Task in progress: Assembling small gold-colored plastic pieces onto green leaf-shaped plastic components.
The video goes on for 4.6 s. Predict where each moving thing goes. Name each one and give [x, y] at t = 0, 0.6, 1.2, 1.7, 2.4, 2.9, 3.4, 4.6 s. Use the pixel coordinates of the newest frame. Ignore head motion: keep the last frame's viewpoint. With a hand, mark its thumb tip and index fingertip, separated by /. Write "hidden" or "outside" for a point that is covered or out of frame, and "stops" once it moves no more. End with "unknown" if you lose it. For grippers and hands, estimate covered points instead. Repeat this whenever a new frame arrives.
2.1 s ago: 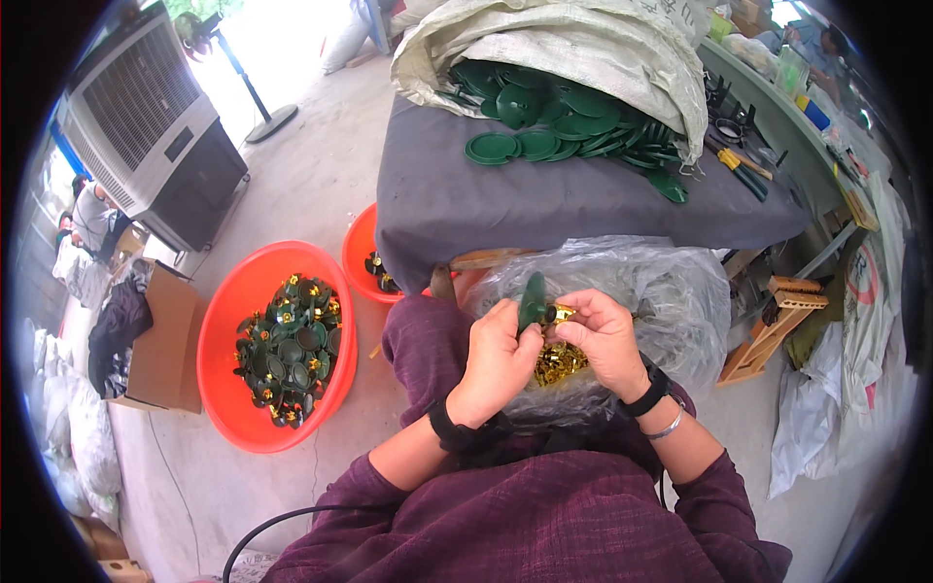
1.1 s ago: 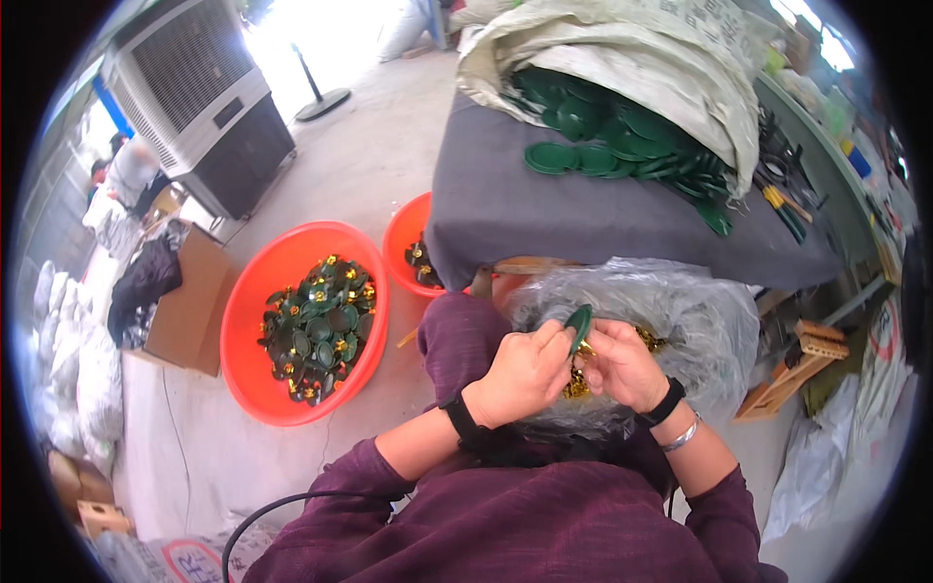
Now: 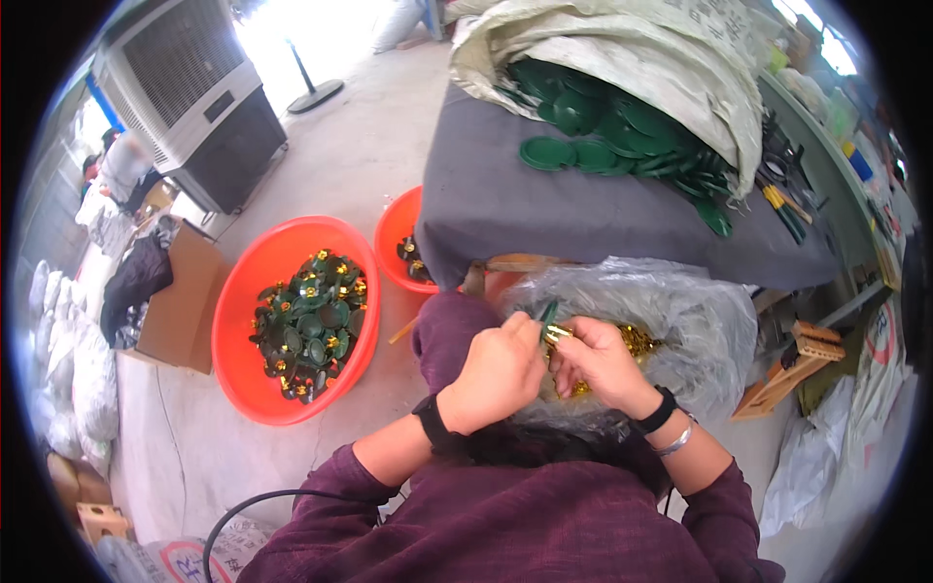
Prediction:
green plastic disc: [545, 153] [545, 153] [548, 183] [564, 196] [577, 294] [577, 295] [581, 323] hidden
small gold plastic piece: hidden hidden hidden [597, 348] [584, 333] [591, 331] [600, 337] hidden
left hand: [525, 344]/[528, 335] [517, 172]/[523, 133] [532, 193]/[529, 188] [553, 224]/[553, 202] [578, 314]/[575, 293] [573, 321]/[573, 304] [575, 348]/[577, 329] [482, 215]/[481, 176]
right hand: [566, 336]/[559, 337] [588, 391]/[582, 368] [582, 404]/[578, 391] [601, 352]/[597, 339] [592, 340]/[579, 316] [597, 346]/[599, 319] [601, 348]/[605, 326] [595, 388]/[584, 376]

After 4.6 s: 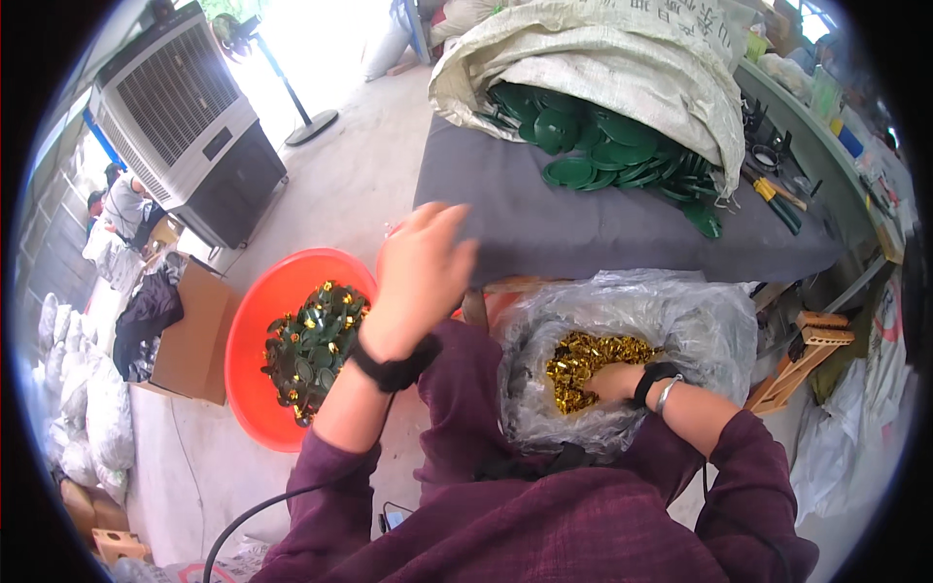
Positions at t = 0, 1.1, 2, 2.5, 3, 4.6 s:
green plastic disc: [569, 172] [548, 296] [567, 338] [577, 342] [307, 283] hidden
small gold plastic piece: hidden [593, 348] [593, 346] [592, 355] [321, 290] hidden
left hand: [459, 247]/[454, 208] [545, 309]/[554, 299] [563, 356]/[573, 349] [565, 372]/[569, 360] [317, 297]/[311, 280] [555, 201]/[568, 190]
right hand: [597, 399]/[586, 388] [589, 368]/[585, 346] [588, 363]/[588, 337] [583, 358]/[580, 353] [611, 383]/[613, 369] [605, 395]/[599, 394]

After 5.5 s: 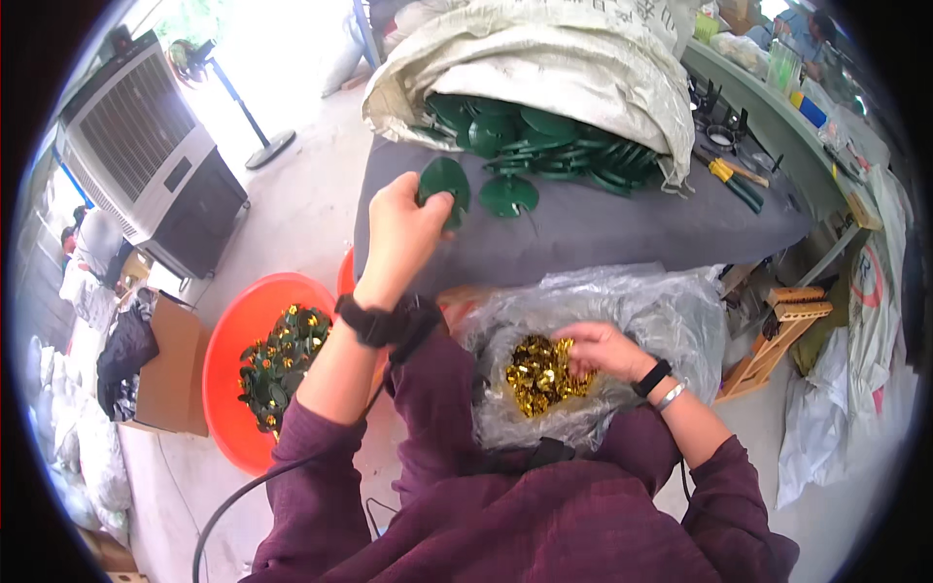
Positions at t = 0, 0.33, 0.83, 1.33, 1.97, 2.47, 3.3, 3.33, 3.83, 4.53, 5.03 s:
green plastic disc: [443, 191] [521, 324] [545, 339] [545, 349] [433, 319] hidden hidden hidden hidden hidden hidden
small gold plastic piece: [563, 345] [578, 327] [573, 340] [565, 350] [454, 335] hidden hidden hidden hidden hidden hidden
green plastic disc: [509, 197] [509, 197] [509, 197] [509, 197] [509, 197] [509, 197] [475, 198] [478, 208] [537, 335] [372, 320] hidden
small gold plastic piece: hidden hidden hidden hidden hidden hidden hidden hidden [568, 344] [392, 332] hidden
left hand: [438, 198]/[429, 203] [521, 327]/[526, 315] [550, 355]/[555, 341] [550, 366]/[545, 354] [425, 346]/[426, 330] [458, 229]/[451, 215] [489, 213]/[479, 213] [488, 220]/[479, 221] [543, 355]/[540, 347] [365, 346]/[368, 327] [478, 205]/[490, 191]
right hand: [567, 370]/[553, 362] [577, 342]/[585, 339] [575, 353]/[567, 332] [567, 359]/[564, 343] [557, 343]/[551, 360] [583, 391]/[577, 382] [581, 379]/[584, 370] [579, 374]/[581, 365] [568, 360]/[566, 331] [547, 374]/[543, 367] [579, 395]/[575, 388]

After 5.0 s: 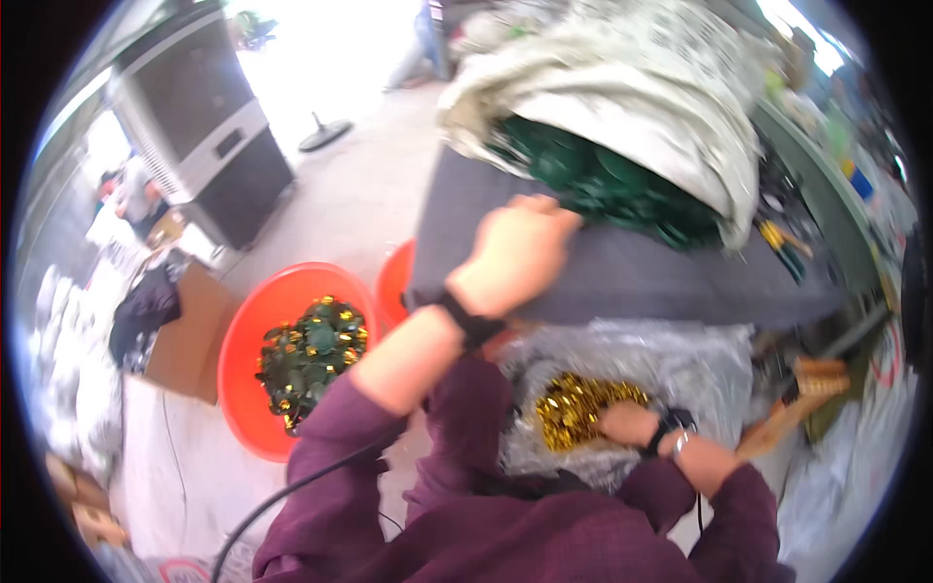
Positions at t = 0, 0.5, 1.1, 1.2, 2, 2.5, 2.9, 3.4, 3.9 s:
green plastic disc: hidden hidden [521, 222] [518, 209] [528, 326] [568, 373] [557, 378] hidden hidden
small gold plastic piece: hidden hidden hidden [598, 427] [599, 374] [591, 384] [560, 402] hidden hidden
left hand: [551, 240]/[565, 227] [558, 234]/[554, 237] [506, 230]/[507, 222] [508, 219]/[504, 216] [525, 332]/[533, 328] [567, 399]/[562, 389] [534, 404]/[537, 394] [458, 252]/[468, 209] [562, 213]/[558, 211]
right hand: [602, 436]/[598, 429] [605, 444]/[600, 440] [599, 442]/[592, 437] [600, 432]/[592, 422] [593, 393]/[589, 358] [582, 396]/[590, 371] [573, 386]/[560, 394] [604, 432]/[598, 424] [597, 431]/[588, 424]

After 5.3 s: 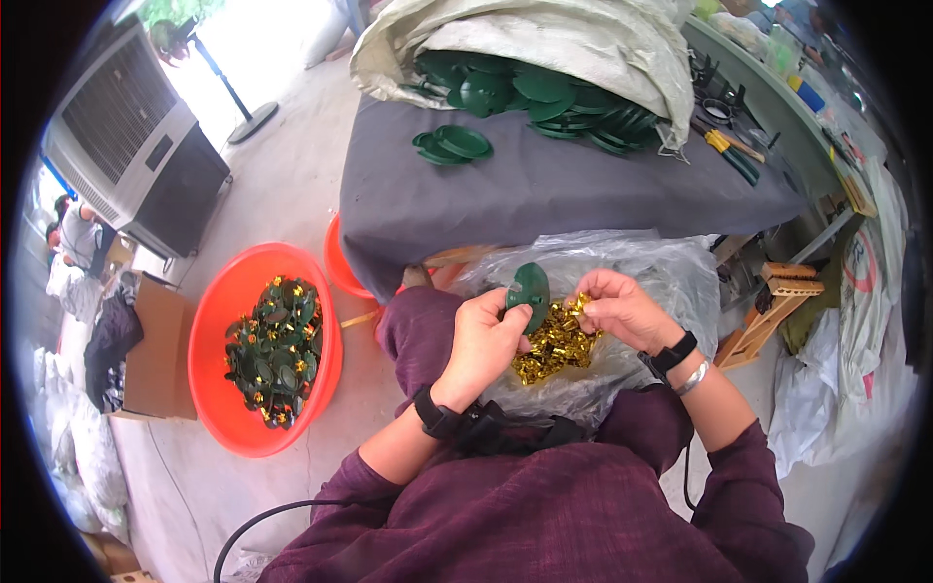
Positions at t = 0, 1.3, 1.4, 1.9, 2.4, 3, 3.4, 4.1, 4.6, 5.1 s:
green plastic disc: [528, 297] [615, 309] [607, 311] [546, 296] [403, 265] hidden hidden hidden hidden hidden
small gold plastic piece: [579, 305] [649, 308] [640, 303] [571, 303] [420, 280] hidden hidden hidden hidden hidden
green plastic disc: [464, 141] [464, 141] [464, 141] [464, 141] [464, 141] [476, 147] [461, 137] [583, 344] [619, 359] [545, 286]
small gold plastic piece: hidden hidden hidden hidden hidden hidden [568, 327] [638, 220] [587, 227] [596, 268]
left hand: [527, 307]/[534, 314] [625, 323]/[631, 320] [615, 322]/[621, 321] [549, 320]/[552, 313] [394, 299]/[396, 280] [459, 167]/[467, 141] [462, 143]/[449, 141] [577, 324]/[604, 309] [612, 351]/[633, 338] [544, 290]/[557, 280]
right hand: [585, 311]/[579, 300] [649, 318]/[647, 296] [638, 316]/[636, 293] [565, 311]/[568, 296] [515, 311]/[516, 324] [570, 366]/[566, 362] [569, 338]/[564, 329] [656, 225]/[641, 203] [587, 236]/[590, 205] [607, 274]/[594, 249]

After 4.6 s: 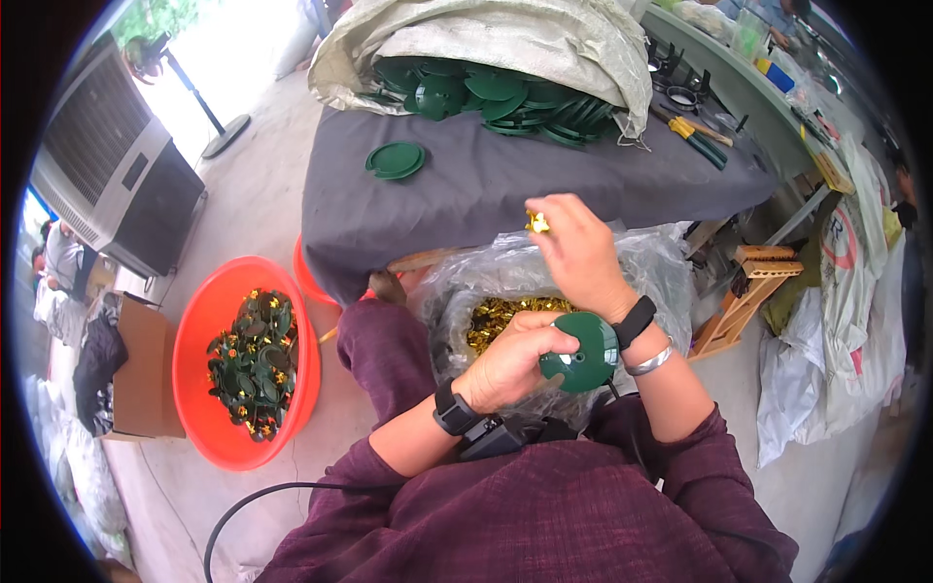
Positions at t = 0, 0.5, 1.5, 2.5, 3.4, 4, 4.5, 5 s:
green plastic disc: [579, 351] [495, 283] [500, 275] hidden hidden hidden hidden hidden
small gold plastic piece: [538, 222] [546, 261] [518, 299] hidden hidden hidden hidden hidden
green plastic disc: [398, 157] [398, 157] [398, 157] [398, 157] [398, 157] [398, 157] [409, 157] [373, 143]
left hand: [571, 343]/[593, 329] [495, 287]/[509, 276] [493, 312]/[497, 282] [600, 363]/[623, 326] [594, 358]/[603, 345] [513, 267]/[509, 258] [404, 178]/[398, 158] [386, 159]/[379, 159]
right hand: [539, 230]/[540, 199] [557, 266]/[543, 242] [517, 276]/[503, 295] [513, 335]/[513, 328] [482, 348]/[476, 344] [521, 373]/[522, 371] [529, 371]/[523, 366] [524, 333]/[514, 319]

